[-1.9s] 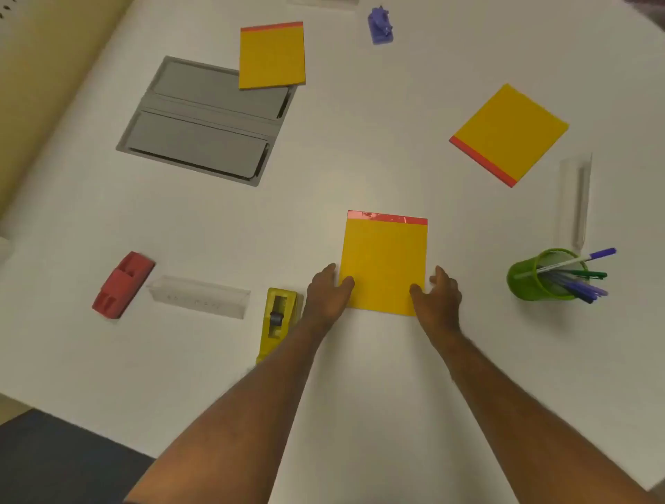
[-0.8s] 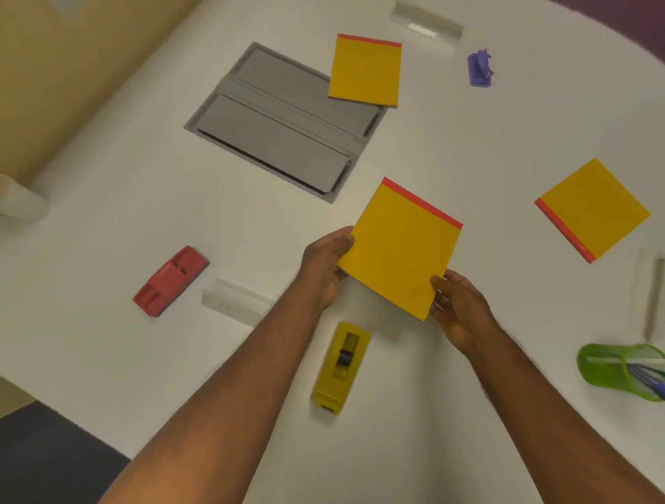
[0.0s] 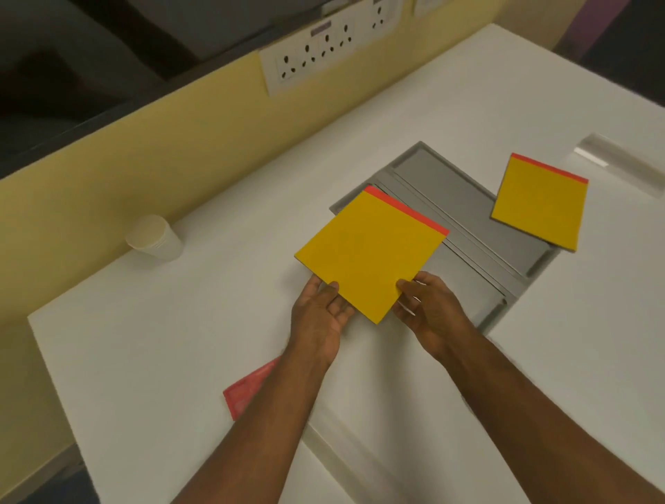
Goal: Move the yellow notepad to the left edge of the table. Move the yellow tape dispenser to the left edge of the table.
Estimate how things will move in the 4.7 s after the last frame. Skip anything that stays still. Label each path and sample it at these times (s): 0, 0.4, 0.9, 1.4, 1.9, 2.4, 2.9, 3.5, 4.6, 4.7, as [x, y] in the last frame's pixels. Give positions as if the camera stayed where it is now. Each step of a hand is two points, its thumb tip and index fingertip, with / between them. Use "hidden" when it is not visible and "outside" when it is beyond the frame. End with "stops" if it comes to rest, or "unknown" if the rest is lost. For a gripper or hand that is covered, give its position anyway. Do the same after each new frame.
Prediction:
yellow notepad with red binding: [372, 253] [352, 199] [330, 174] [326, 168] stops
left hand: [339, 285]/[334, 265] [324, 227]/[319, 210] [303, 194]/[298, 183] [299, 194]/[295, 184] [304, 194]/[292, 185] [333, 230]/[328, 215] [425, 371]/[423, 344] outside outside outside
right hand: [399, 285]/[401, 275] [383, 220]/[391, 207] [360, 189]/[371, 172] [357, 194]/[357, 182] [354, 199]/[357, 178] [397, 233]/[399, 217] [499, 397]/[502, 373] outside outside outside

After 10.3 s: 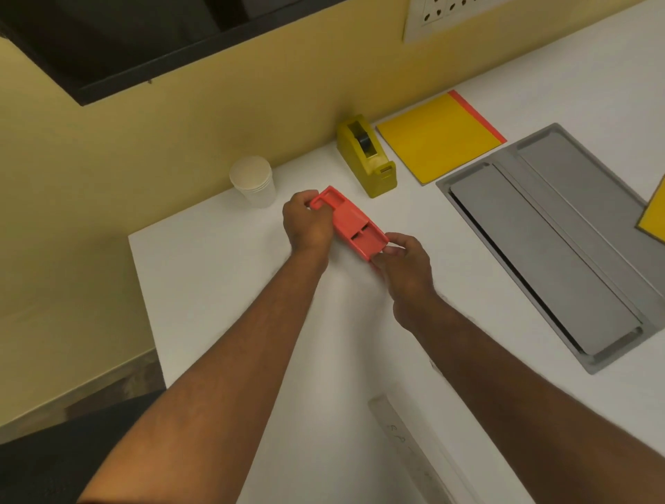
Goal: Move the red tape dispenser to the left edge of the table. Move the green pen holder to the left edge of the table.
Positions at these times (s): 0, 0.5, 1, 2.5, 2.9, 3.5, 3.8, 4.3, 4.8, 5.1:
red tape dispenser: [349, 222] [339, 191] [335, 177] stops
left hand: [322, 204]/[319, 192] [328, 176]/[309, 160] [329, 172]/[312, 156] outside outside outside outside outside outside outside
right hand: [368, 254]/[382, 237] [358, 221]/[355, 218] [354, 205]/[357, 196] outside outside outside outside outside outside outside

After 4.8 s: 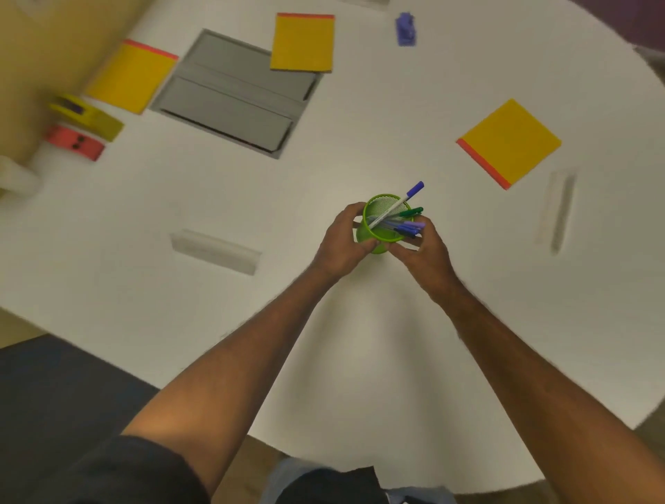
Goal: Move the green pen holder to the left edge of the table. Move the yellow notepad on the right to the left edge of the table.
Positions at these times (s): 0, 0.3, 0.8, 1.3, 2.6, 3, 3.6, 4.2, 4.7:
green pen holder with pens: [383, 222] [278, 195] [165, 159] [128, 135] stops
left hand: [380, 242]/[371, 209] [272, 207]/[255, 179] [155, 166]/[135, 148] [122, 144]/[99, 130] [237, 195]/[230, 179] [367, 264]/[358, 240] [524, 328]/[504, 296] [564, 285]/[543, 257] [597, 219]/[567, 202]
right hand: [385, 243]/[402, 221] [275, 210]/[291, 183] [156, 168]/[167, 143] [122, 143]/[123, 122] [270, 186]/[280, 167] [401, 254]/[410, 232] [570, 316]/[568, 291] [618, 285]/[614, 263] [633, 209]/[627, 190]

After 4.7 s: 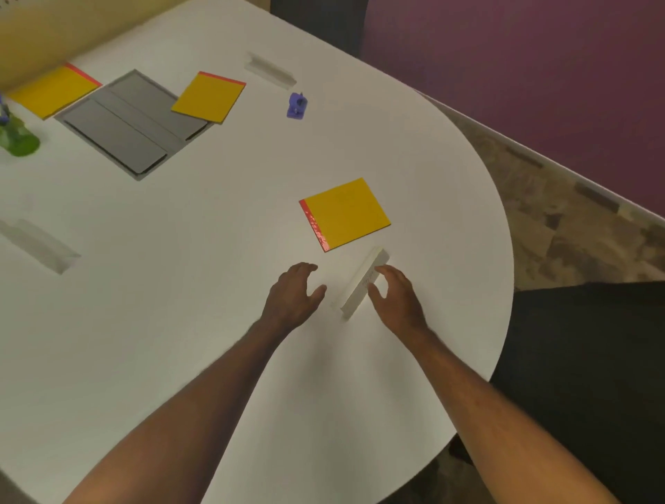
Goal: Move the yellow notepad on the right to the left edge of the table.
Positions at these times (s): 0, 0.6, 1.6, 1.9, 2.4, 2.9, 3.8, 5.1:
yellow notepad with red binding: [345, 214] [345, 214] [339, 211] [339, 211] [337, 211] [286, 240] outside outside
left hand: [324, 286]/[314, 267] [333, 228]/[321, 222] [322, 225]/[316, 225] [315, 227]/[304, 226] [306, 226]/[300, 216] [248, 214]/[247, 213] outside outside
right hand: [370, 286]/[377, 269] [369, 222]/[379, 210] [367, 229]/[379, 214] [370, 230]/[378, 216] [369, 231]/[374, 219] [316, 219]/[337, 192] [35, 307]/[58, 290] [30, 142]/[32, 133]

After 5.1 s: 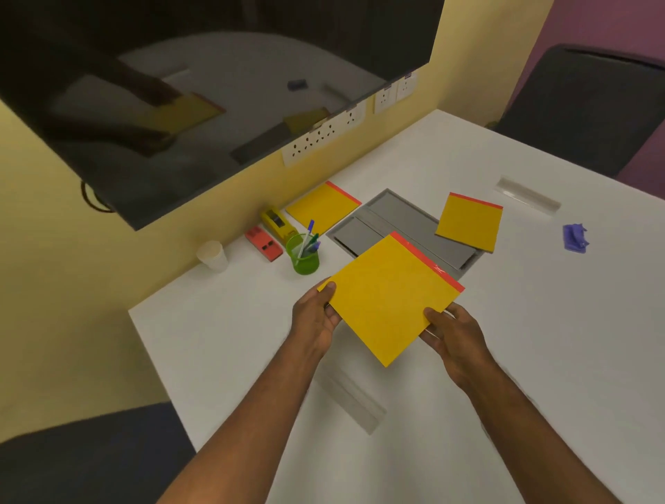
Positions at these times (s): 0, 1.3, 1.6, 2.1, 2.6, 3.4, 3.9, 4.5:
yellow notepad with red binding: [391, 297] [329, 200] [327, 203] [327, 207] stops
left hand: [335, 289]/[338, 282] [295, 204]/[292, 201] [296, 205]/[295, 202] [305, 203]/[302, 202] [304, 201]/[300, 202] [375, 231]/[367, 213] [432, 375]/[423, 333] outside
right hand: [428, 313]/[430, 302] [345, 209]/[355, 199] [342, 214]/[351, 201] [340, 219]/[347, 215] [349, 220]/[349, 216] [415, 258]/[428, 245] [515, 415]/[537, 391] outside

